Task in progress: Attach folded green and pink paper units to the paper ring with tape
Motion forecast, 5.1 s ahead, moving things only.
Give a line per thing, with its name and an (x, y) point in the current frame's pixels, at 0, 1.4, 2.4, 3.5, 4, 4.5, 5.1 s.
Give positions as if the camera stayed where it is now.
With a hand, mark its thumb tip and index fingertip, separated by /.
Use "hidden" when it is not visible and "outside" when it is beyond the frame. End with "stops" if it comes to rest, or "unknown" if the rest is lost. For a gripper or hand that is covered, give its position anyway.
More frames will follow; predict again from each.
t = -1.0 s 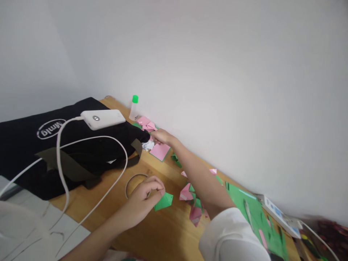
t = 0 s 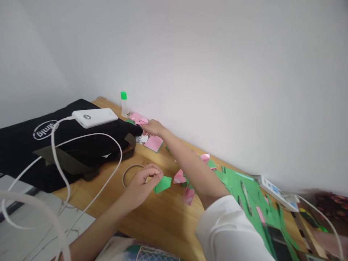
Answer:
folded green paper unit: (163, 184) (163, 182) (159, 178) (149, 157) (153, 157) (155, 159) (177, 176)
left hand: (162, 174)/(160, 185) (162, 173)/(160, 183) (158, 168)/(157, 178) (149, 150)/(149, 156) (153, 151)/(152, 158) (156, 153)/(154, 161) (178, 162)/(178, 173)
right hand: (139, 129)/(142, 127) (144, 144)/(145, 140) (143, 135)/(145, 132) (154, 148)/(156, 148) (164, 134)/(165, 130) unknown

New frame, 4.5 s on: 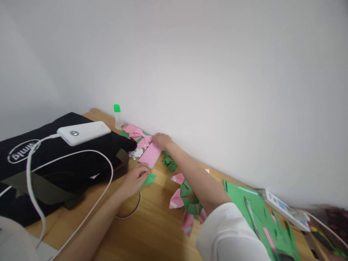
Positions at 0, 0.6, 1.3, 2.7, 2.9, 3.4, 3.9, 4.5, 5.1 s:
folded green paper unit: (150, 179) (171, 208) outside outside outside outside outside outside outside
left hand: (150, 172)/(148, 180) (173, 191)/(173, 204) (236, 256)/outside (236, 258)/outside (234, 257)/outside outside (229, 259)/outside outside outside

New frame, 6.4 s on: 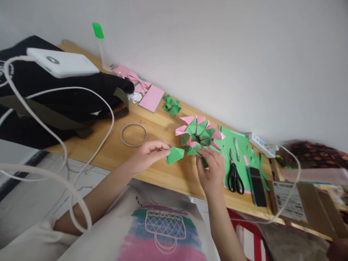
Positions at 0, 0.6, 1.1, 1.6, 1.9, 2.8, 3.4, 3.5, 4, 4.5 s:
folded green paper unit: (175, 155) (178, 148) (177, 148) (179, 147) (185, 150) (178, 146) (173, 135) (171, 133) (175, 133) (177, 134)
green and pink paper ring: (198, 138) (202, 135) (204, 135) (204, 134) (204, 138) (199, 155) (197, 150) (197, 149) (195, 150) (194, 152)
left hand: (172, 152)/(170, 155) (175, 145)/(174, 150) (174, 144)/(173, 146) (177, 143)/(176, 148) (182, 143)/(182, 148) (178, 140)/(178, 147) (171, 129)/(172, 132) (170, 127)/(170, 129) (173, 128)/(172, 132) (175, 129)/(174, 132)
right hand: (199, 156)/(196, 153) (201, 155)/(199, 153) (206, 153)/(205, 149) (209, 144)/(200, 142) (194, 144)/(188, 146) (189, 154)/(179, 154) (187, 148)/(179, 147) (188, 148)/(179, 145) (183, 145)/(178, 147) (182, 147)/(178, 146)

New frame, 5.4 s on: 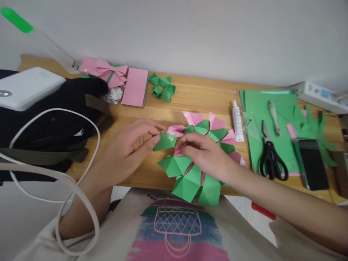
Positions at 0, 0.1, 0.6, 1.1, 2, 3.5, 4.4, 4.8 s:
folded green paper unit: (165, 141) (165, 142) (175, 152) (176, 154) (177, 151) (180, 151) stops
left hand: (160, 138)/(162, 141) (160, 139)/(163, 142) (171, 151)/(172, 153) (170, 156)/(171, 159) (177, 148)/(179, 147) (176, 155)/(186, 151) (176, 155)/(185, 152) (179, 156)/(183, 151)
right hand: (183, 149)/(177, 152) (182, 150)/(178, 152) (183, 156)/(183, 147) (181, 156)/(182, 147) (182, 155)/(180, 149) (183, 156)/(180, 150) stops

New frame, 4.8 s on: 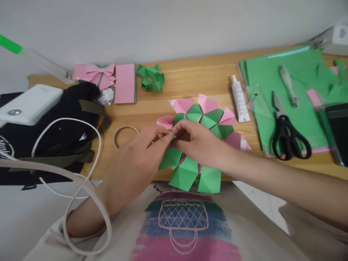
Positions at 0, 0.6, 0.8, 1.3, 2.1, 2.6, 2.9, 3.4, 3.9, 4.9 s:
folded green paper unit: (171, 139) (167, 136) (165, 135) (163, 134) (156, 132) (161, 135) (162, 136) (165, 136) (163, 132) (191, 155)
green and pink paper ring: (198, 141) (196, 141) (195, 140) (193, 140) (182, 146) (182, 150) (183, 150) (188, 150) (190, 152) (205, 131)
left hand: (167, 145)/(173, 139) (162, 141)/(166, 137) (161, 140)/(164, 134) (157, 139)/(164, 131) (152, 141)/(152, 144) (156, 140)/(152, 150) (154, 140)/(154, 151) (158, 142)/(156, 151) (162, 143)/(166, 126) (194, 194)/(191, 167)
right hand: (179, 145)/(171, 139) (178, 135)/(172, 143) (173, 137)/(177, 143) (173, 136)/(182, 137) (161, 138)/(176, 138) (164, 139)/(181, 136) (170, 137)/(182, 140) (174, 137)/(186, 142) (165, 145)/(171, 145) (193, 141)/(191, 152)

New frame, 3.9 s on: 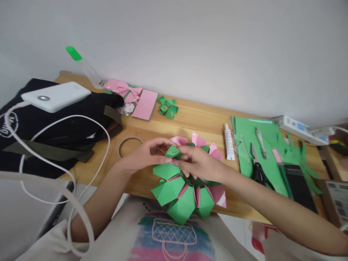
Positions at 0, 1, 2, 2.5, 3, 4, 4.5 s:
folded green paper unit: (173, 152) (191, 177) (209, 186) (202, 196) (211, 185) (203, 187) (200, 190)
green and pink paper ring: (191, 174) (206, 160) (200, 160) (185, 167) (192, 158) (192, 156) (191, 155)
left hand: (171, 161)/(176, 147) (190, 212)/(189, 187) (186, 174)/(184, 166) (179, 198)/(181, 184) (191, 185)/(189, 172) (184, 181)/(185, 187) (175, 186)/(179, 188)
right hand: (172, 163)/(176, 164) (195, 165)/(191, 174) (206, 195)/(206, 177) (194, 188)/(190, 177) (194, 193)/(191, 186) (190, 188)/(189, 184) (183, 188)/(184, 187)

